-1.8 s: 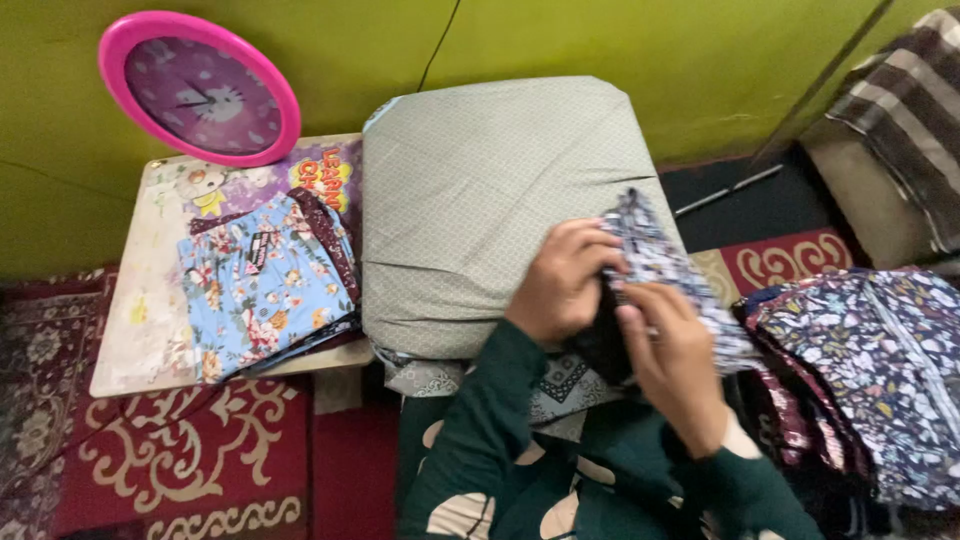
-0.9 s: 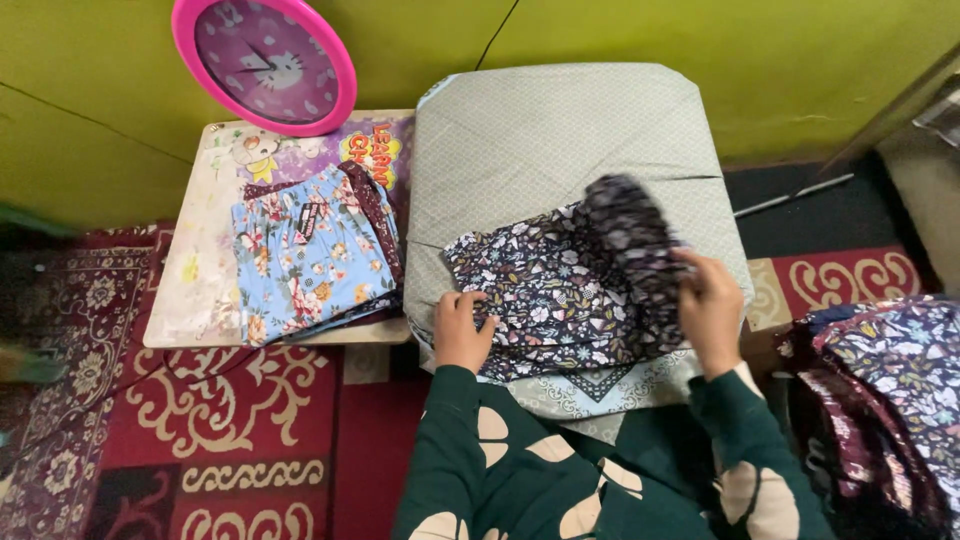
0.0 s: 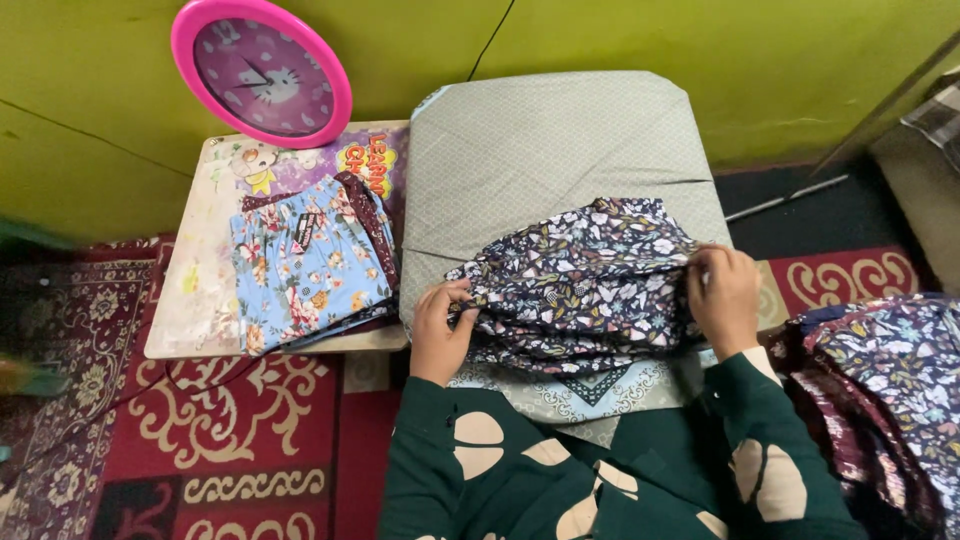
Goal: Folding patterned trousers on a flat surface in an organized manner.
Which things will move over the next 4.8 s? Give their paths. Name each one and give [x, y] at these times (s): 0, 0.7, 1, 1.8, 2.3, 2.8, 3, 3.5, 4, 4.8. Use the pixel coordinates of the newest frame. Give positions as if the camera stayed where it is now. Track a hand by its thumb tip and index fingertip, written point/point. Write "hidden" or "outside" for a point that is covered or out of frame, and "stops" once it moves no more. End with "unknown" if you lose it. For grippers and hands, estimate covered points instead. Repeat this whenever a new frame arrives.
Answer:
dark navy floral shorts: [578, 285] [572, 293] [587, 331] [527, 177] [533, 183] [533, 180] [548, 214] [556, 261] [552, 258] [549, 253]
left hand: [475, 312]/[469, 305] [475, 306]/[472, 298] [465, 337]/[463, 325] [444, 269]/[444, 262] [443, 270]/[443, 264] [445, 259]/[441, 252] [459, 302]/[458, 293] [477, 312]/[483, 302] [455, 283]/[437, 273] [441, 268]/[446, 261]
right hand: [693, 268]/[696, 263] [663, 270]/[648, 252] [706, 296]/[695, 293] [648, 233]/[637, 218] [624, 223]/[618, 202] [662, 214]/[660, 201] [707, 268]/[708, 255] [695, 271]/[687, 268] [611, 263]/[608, 242] [557, 288]/[564, 260]

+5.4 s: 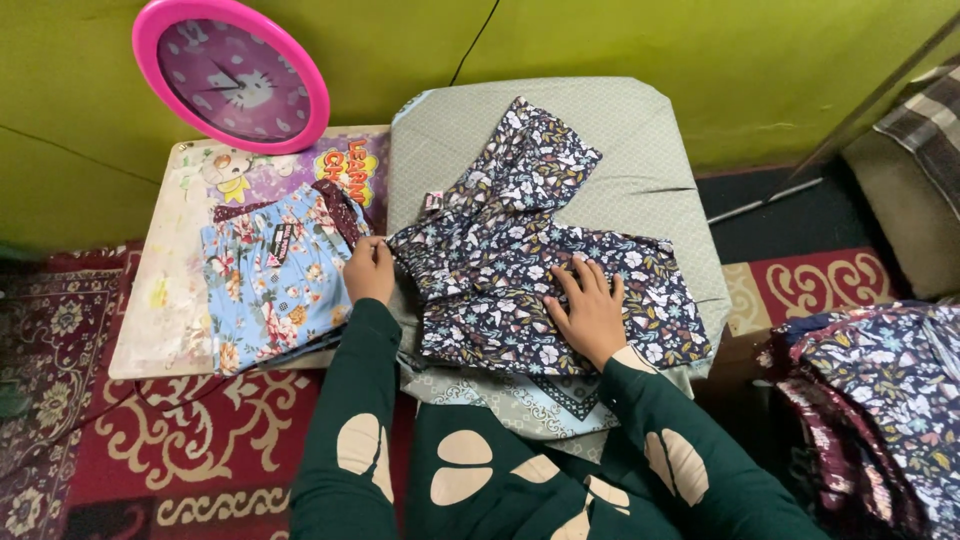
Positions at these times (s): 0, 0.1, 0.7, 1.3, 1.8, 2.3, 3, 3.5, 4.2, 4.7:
dark navy floral shorts: [533, 258] [531, 258] [527, 256] [534, 255] [534, 255] [534, 255] [540, 359] [548, 359] [542, 354] [534, 342]
left hand: [384, 247]/[383, 245] [385, 247]/[381, 244] [385, 245]/[357, 235] [509, 328]/[504, 282] [522, 327]/[506, 280] [528, 356]/[514, 294] [476, 442]/[484, 442] [460, 305]/[467, 296] [427, 273]/[437, 273] [503, 324]/[468, 270]
right hand: [545, 299]/[554, 269] [545, 298]/[553, 269] [545, 298]/[553, 270] [508, 318]/[504, 284] [590, 298]/[614, 263] [616, 257]/[628, 228] [646, 388]/[633, 387] [646, 265]/[659, 268] [646, 211]/[658, 210] [491, 325]/[488, 285]

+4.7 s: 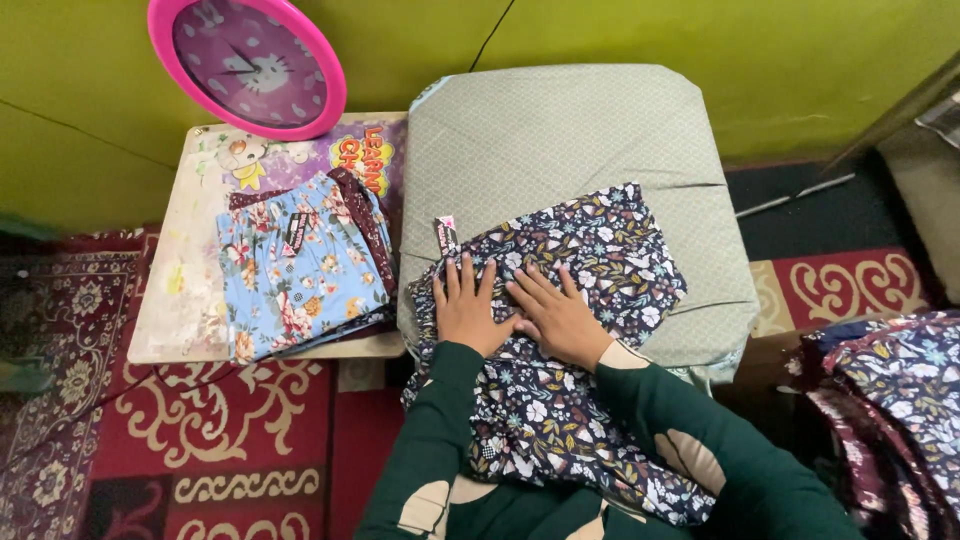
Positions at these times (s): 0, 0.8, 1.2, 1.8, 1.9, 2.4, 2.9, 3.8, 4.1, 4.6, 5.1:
dark navy floral shorts: [558, 342] [558, 342] [557, 343] [555, 379] [555, 381] [561, 393] [604, 126] [569, 251] stops
left hand: [525, 319]/[491, 263] [525, 315]/[495, 258] [519, 304]/[492, 264] [452, 332]/[447, 312] [448, 343]/[449, 331] [416, 341]/[413, 321] [429, 204]/[434, 184] [545, 309]/[544, 282] [557, 317]/[534, 271] stops
right hand: [514, 320]/[511, 278] [512, 292]/[521, 238] [617, 213]/[624, 207] [597, 400]/[607, 351] [597, 400]/[594, 352] [652, 372]/[643, 333] [763, 170]/[758, 138] [605, 305]/[615, 278] [607, 310]/[632, 262] [623, 267]/[646, 234] [686, 253]/[702, 248]

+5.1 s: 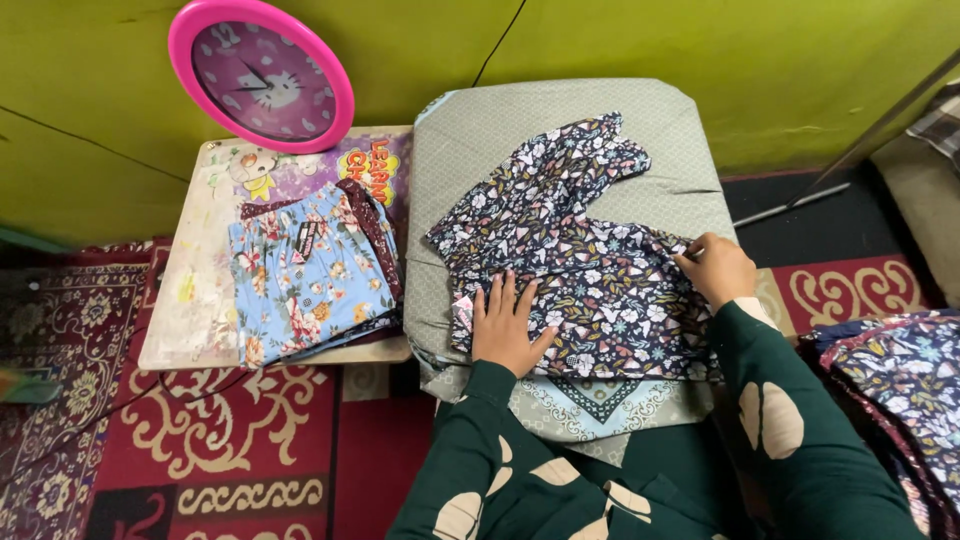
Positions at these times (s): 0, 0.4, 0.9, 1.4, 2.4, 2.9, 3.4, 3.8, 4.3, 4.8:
dark navy floral shorts: [562, 262] [564, 261] [572, 259] [568, 257] [567, 343] [570, 347] [570, 347] [570, 347] [562, 351] [571, 375]
left hand: [554, 327]/[533, 281] [555, 326]/[534, 281] [557, 330]/[538, 281] [569, 356]/[572, 346] [535, 344]/[513, 279] [532, 316]/[508, 265] [541, 320]/[500, 263] [537, 320]/[500, 263] [502, 289]/[464, 251] [465, 297]/[456, 283]
right hand: [678, 260]/[694, 255] [699, 233]/[716, 229] [561, 318]/[569, 266] [660, 246]/[654, 224] [684, 284]/[705, 284] [547, 314]/[544, 286] [633, 263]/[663, 235] [557, 266]/[557, 229] [646, 230]/[650, 224] [630, 393]/[632, 341]

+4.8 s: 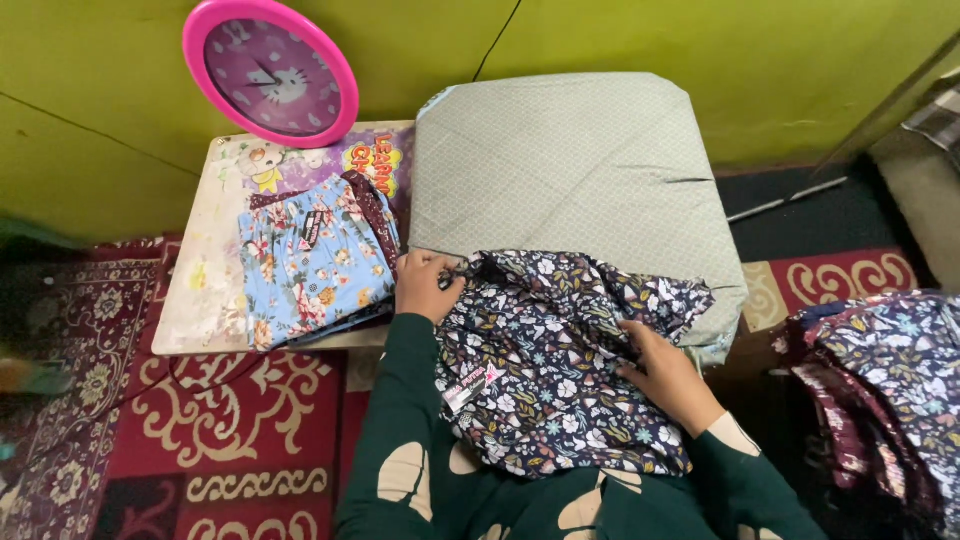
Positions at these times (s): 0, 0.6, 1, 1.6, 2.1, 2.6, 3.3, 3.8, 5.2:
dark navy floral shorts: [562, 360] [548, 273] [586, 142] [565, 248] [564, 247] [564, 247] [560, 250] [554, 267] [549, 312]
left hand: [459, 286]/[449, 272] [366, 210]/[360, 192] [422, 233]/[431, 225] [459, 333]/[463, 325] [525, 295]/[503, 261] [524, 299]/[500, 261] [543, 371]/[544, 324] [512, 349]/[505, 343] [510, 329]/[469, 270]
right hand: [620, 375]/[621, 324] [648, 244]/[638, 217] [717, 169]/[713, 168] [712, 348]/[709, 336] [568, 320]/[584, 270] [533, 297]/[541, 253] [633, 235]/[639, 207] [661, 291]/[658, 281] [513, 331]/[502, 298]

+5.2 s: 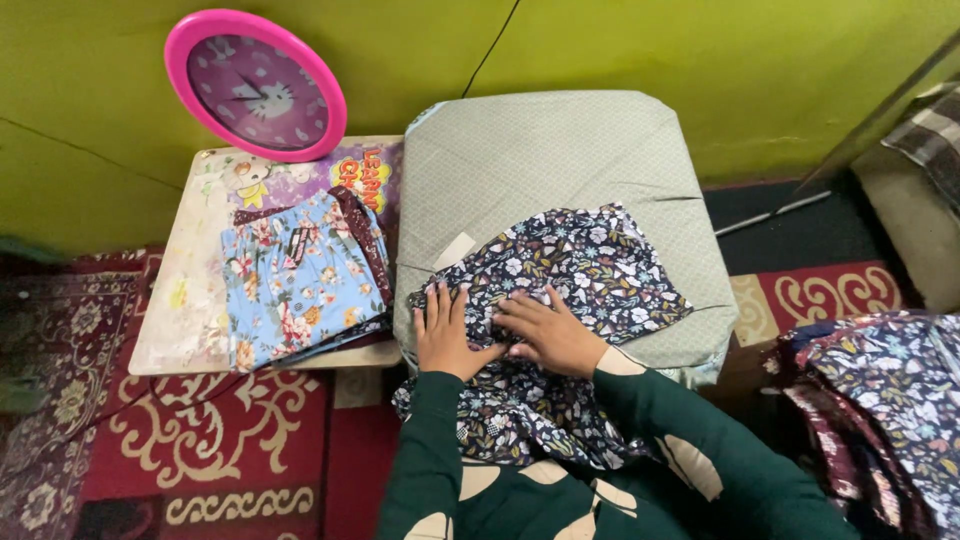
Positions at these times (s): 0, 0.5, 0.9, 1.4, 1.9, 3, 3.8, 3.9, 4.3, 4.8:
dark navy floral shorts: [547, 330] [547, 330] [547, 330] [542, 336] [539, 338] [534, 324] [537, 366] [536, 367] [530, 385] [533, 205]
left hand: [503, 348]/[462, 288] [507, 348]/[463, 288] [507, 349]/[464, 290] [501, 337]/[464, 288] [501, 336]/[465, 290] [497, 327]/[462, 287] [436, 321]/[416, 283] [436, 325]/[432, 304] [422, 336]/[421, 326] [345, 175]/[343, 153]
right hand: [505, 351]/[495, 317] [595, 282]/[622, 248] [502, 329]/[494, 277] [622, 219]/[627, 214] [616, 220]/[622, 218] [561, 232]/[561, 204] [586, 391]/[591, 354] [578, 407]/[588, 352] [617, 397]/[605, 363] [700, 176]/[684, 141]

